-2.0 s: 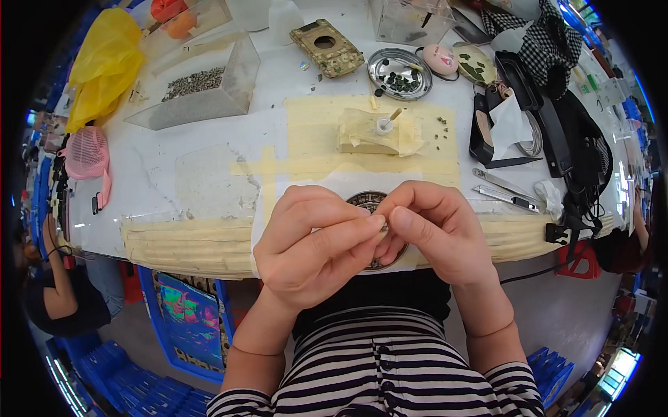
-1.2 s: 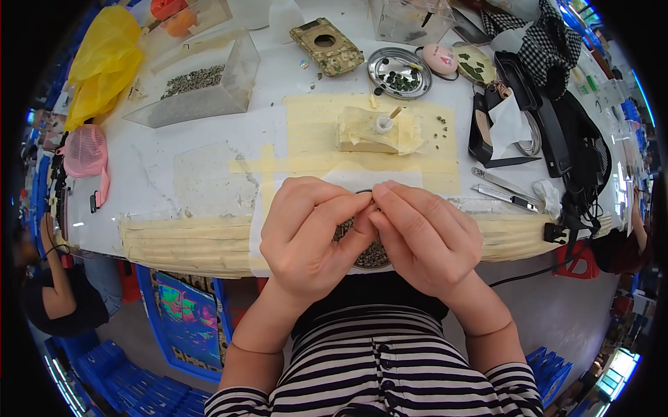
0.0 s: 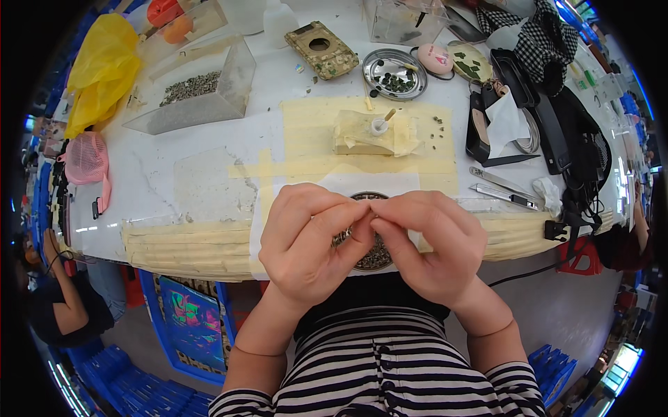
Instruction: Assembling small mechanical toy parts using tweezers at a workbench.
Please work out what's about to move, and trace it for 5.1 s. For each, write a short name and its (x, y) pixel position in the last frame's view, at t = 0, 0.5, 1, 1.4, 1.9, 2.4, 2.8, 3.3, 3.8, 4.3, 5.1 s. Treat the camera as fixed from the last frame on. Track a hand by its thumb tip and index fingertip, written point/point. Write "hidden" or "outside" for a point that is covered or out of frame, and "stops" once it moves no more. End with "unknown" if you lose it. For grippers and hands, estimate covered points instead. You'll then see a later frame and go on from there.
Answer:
small camouflage toy part: (378, 221) (374, 219) (369, 213) (376, 214) (371, 210) (370, 204) (373, 206) (374, 203) (381, 209) (381, 208) (370, 205)
right hand: (374, 224)/(381, 202) (373, 232)/(368, 211) (372, 219)/(372, 197) (378, 227)/(381, 206) (372, 215)/(376, 193) (371, 232)/(372, 210) (379, 213)/(381, 197) (380, 211)/(388, 201) (383, 210)/(389, 207) (387, 209)/(393, 204) (383, 223)/(382, 207)

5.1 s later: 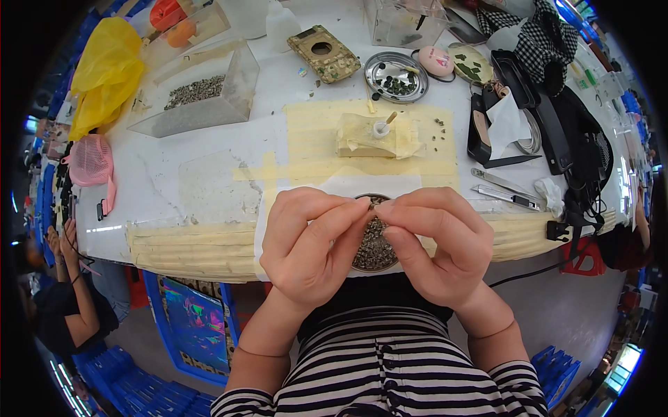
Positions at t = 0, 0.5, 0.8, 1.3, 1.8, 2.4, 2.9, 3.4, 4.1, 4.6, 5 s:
small camouflage toy part: (373, 206) (372, 215) (375, 219) (380, 220) (377, 209) (375, 206) (374, 204) (382, 213) (378, 228) stops
left hand: (361, 213)/(361, 200) (359, 217)/(361, 209) (362, 220)/(364, 212) (368, 227)/(371, 212) (362, 216)/(363, 206) (367, 236)/(378, 218) (365, 218)/(362, 205) (369, 227)/(374, 210) (369, 233)/(369, 220) (369, 232)/(368, 219) (372, 235)/(367, 227)
right hand: (385, 224)/(384, 208) (385, 225)/(373, 207) (384, 223)/(375, 212) (381, 228)/(374, 214) (372, 233)/(376, 212) (379, 235)/(374, 219) (376, 230)/(377, 209) (384, 219)/(387, 211) (387, 216)/(373, 221) (387, 220)/(378, 219) (390, 218)/(377, 225)

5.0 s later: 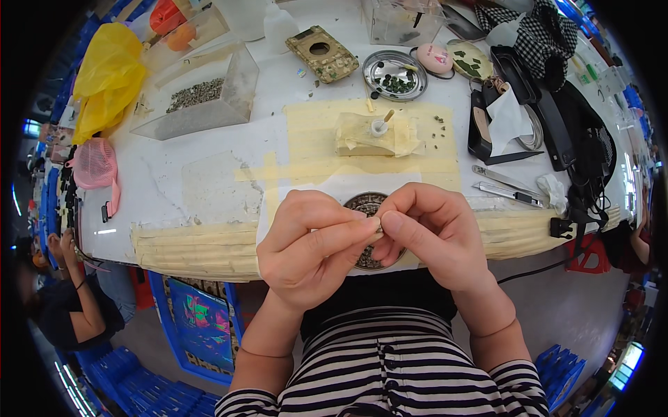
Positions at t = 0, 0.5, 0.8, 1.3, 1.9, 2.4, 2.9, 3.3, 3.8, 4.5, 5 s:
small camouflage toy part: (379, 226) (378, 225) (376, 220) (374, 211) (375, 215) (361, 224) (345, 215) (288, 222) hidden hidden hidden
left hand: (372, 234)/(366, 225) (370, 230)/(370, 219) (365, 217)/(365, 205) (366, 216)/(364, 205) (369, 222)/(369, 211) (351, 234)/(351, 224) (329, 225)/(332, 211) (275, 227)/(271, 217) (294, 231)/(287, 227) (339, 249)/(318, 197) (340, 234)/(330, 214)
right hand: (389, 216)/(376, 224) (389, 222)/(377, 220) (375, 231)/(379, 210) (379, 221)/(383, 201) (377, 229)/(371, 211) (424, 215)/(415, 204) (426, 211)/(425, 205) (427, 215)/(426, 209) (424, 213)/(425, 207) (366, 247)/(354, 231) (363, 241)/(361, 230)

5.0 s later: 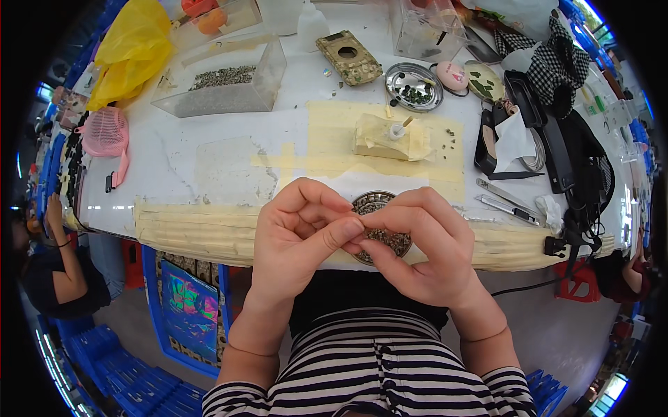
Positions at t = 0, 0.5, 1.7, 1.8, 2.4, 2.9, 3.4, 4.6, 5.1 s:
small camouflage toy part: hidden (377, 211) (379, 222) (379, 222) (368, 181) (366, 185) (371, 185) hidden (369, 185)
needle glue applicator with tan handle: (406, 123) (406, 123) (406, 123) (406, 123) (406, 123) (421, 144) (408, 166) (404, 170) (423, 124)
left hand: (352, 225)/(343, 206) (367, 230)/(362, 208) (369, 228)/(373, 212) (369, 228)/(371, 213) (359, 191)/(358, 174) stops
right hand: (372, 234)/(374, 222) (389, 221)/(382, 210) (387, 226)/(378, 218) (386, 225)/(378, 218) (430, 137)/(434, 124) (427, 145)/(434, 136) (422, 161)/(416, 160) (415, 165)/(412, 165) (433, 124)/(439, 122)

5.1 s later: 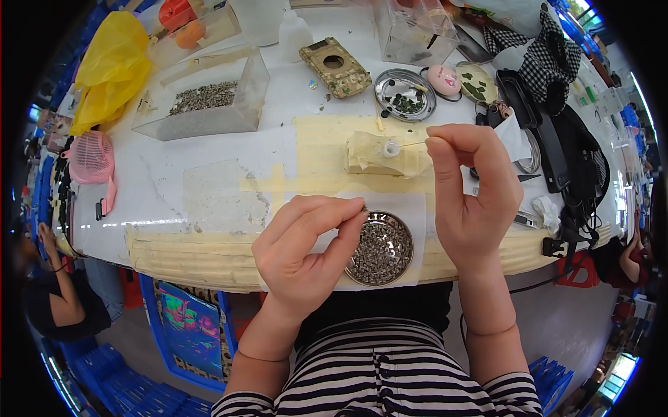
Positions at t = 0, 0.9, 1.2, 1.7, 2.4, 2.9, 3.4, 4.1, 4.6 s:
small camouflage toy part: (364, 207) hidden hidden hidden (366, 220) (371, 230) (377, 240) (378, 226) (368, 229)
needle glue applicator with tan handle: (420, 143) (402, 139) stops
left hand: (356, 215)/(355, 199) (356, 221)/(355, 204) (368, 238)/(372, 228) (369, 239)/(367, 232) (357, 226)/(356, 216) (369, 240)/(370, 230) (367, 244)/(370, 231) (365, 229)/(368, 219) (361, 238)/(359, 225)
right hand: (430, 141)/(436, 139) (367, 231)/(373, 211) (376, 236)/(368, 219) (378, 234)/(378, 231) (379, 239)/(371, 217) (383, 239)/(366, 229) (380, 239)/(371, 235) (387, 226)/(379, 223) (396, 227)/(393, 222)

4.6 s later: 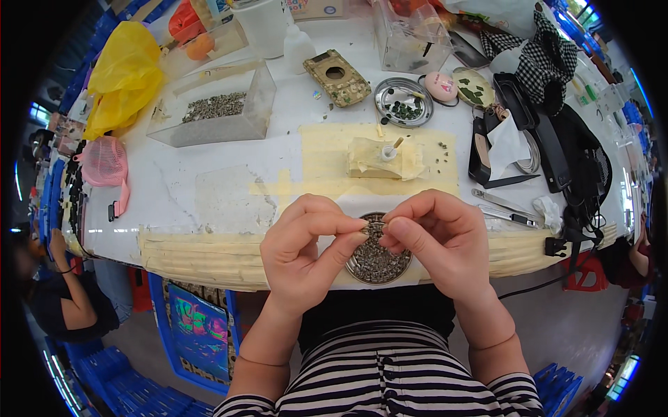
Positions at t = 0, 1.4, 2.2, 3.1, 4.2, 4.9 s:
small camouflage toy part: (366, 228) (384, 228) (371, 230) (368, 224) (378, 229) (374, 231)
left hand: (360, 238)/(357, 224) (374, 237)/(378, 222) (363, 240)/(360, 232) (362, 235)/(363, 222) (372, 239)/(371, 230) (369, 240)/(369, 234)
right hand: (393, 226)/(390, 221) (391, 233)/(392, 229) (425, 209)/(432, 206) (389, 238)/(389, 222) stops

